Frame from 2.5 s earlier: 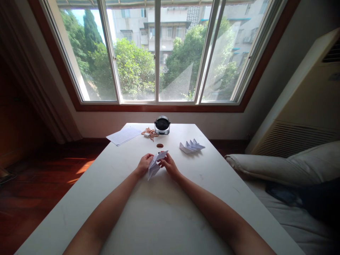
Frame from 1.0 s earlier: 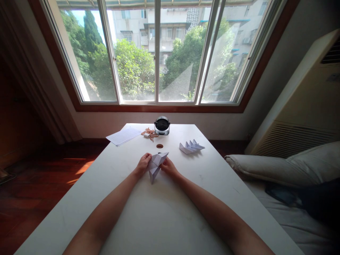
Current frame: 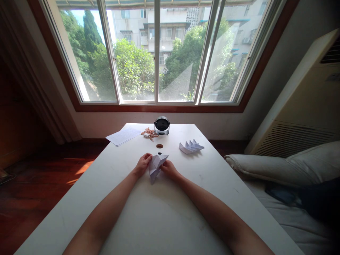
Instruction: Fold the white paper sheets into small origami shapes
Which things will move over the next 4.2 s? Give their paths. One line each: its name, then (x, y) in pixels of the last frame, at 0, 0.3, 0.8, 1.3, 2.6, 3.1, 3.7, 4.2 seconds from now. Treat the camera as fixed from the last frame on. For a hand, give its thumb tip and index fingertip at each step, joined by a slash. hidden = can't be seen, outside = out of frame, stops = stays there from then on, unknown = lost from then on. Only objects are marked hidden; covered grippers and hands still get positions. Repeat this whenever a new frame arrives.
right hand: (159, 165)/(159, 166) (161, 165)/(160, 166) (162, 162)/(160, 164) (161, 161)/(160, 163) (160, 167)/(156, 159) stops

